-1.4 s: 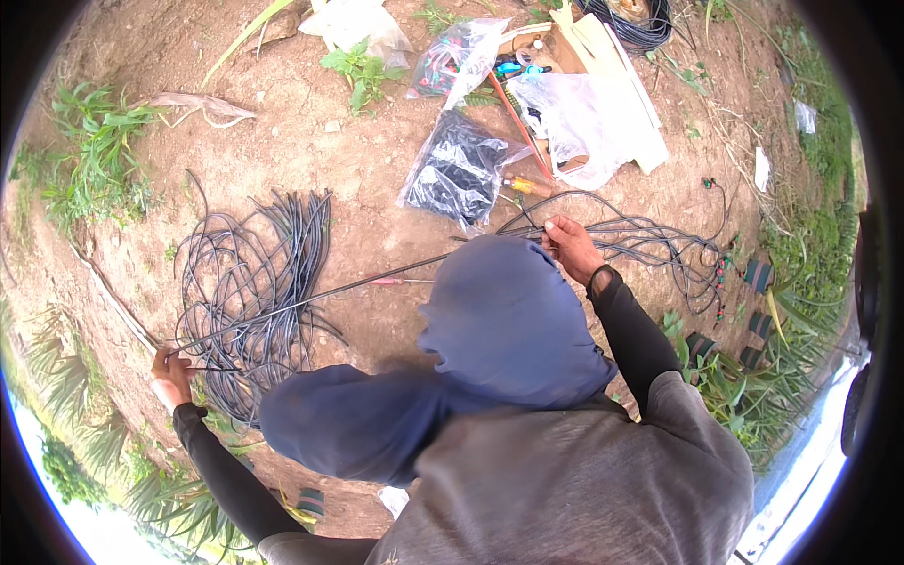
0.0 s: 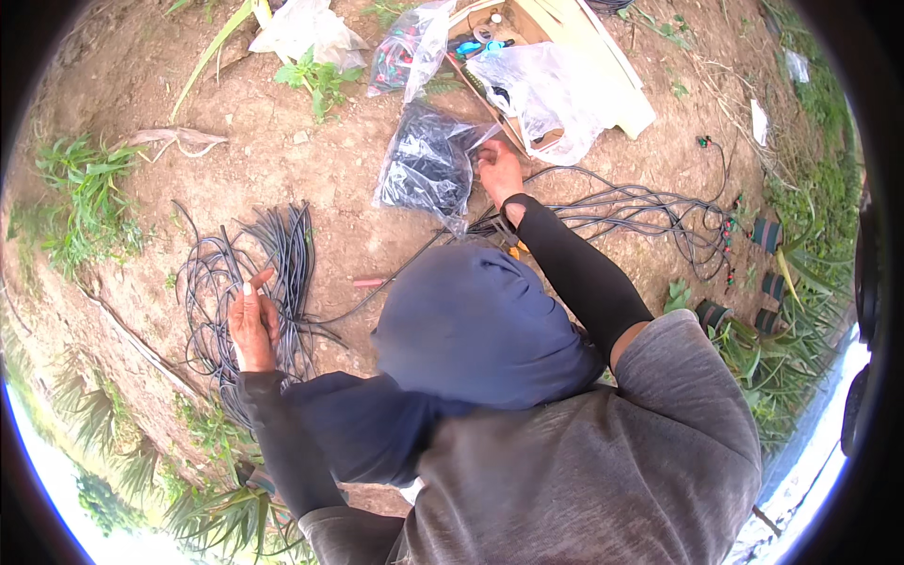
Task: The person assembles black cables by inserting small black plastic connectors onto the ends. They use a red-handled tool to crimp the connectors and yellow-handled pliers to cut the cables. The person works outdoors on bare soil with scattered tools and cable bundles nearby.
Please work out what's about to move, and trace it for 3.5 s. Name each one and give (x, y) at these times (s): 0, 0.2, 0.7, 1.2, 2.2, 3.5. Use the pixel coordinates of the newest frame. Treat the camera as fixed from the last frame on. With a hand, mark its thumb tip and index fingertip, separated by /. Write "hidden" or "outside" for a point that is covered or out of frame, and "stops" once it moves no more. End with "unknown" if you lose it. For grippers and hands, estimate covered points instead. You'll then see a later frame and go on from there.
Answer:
single black cable: (367, 299) (362, 303) (330, 318) (333, 316) (296, 391) (300, 392)
small black plastic connector: hidden hidden hidden (444, 208) (263, 250) (234, 331)
left hand: (246, 285)/(269, 274) (247, 287)/(270, 275) (249, 303)/(269, 293) (248, 299)/(268, 287) (218, 343)/(224, 288) (252, 341)/(257, 320)
right hand: (477, 159)/(483, 143) (476, 160)/(482, 141) (460, 220)/(453, 202) (452, 216)/(451, 205) (267, 260)/(271, 247) (244, 339)/(234, 324)

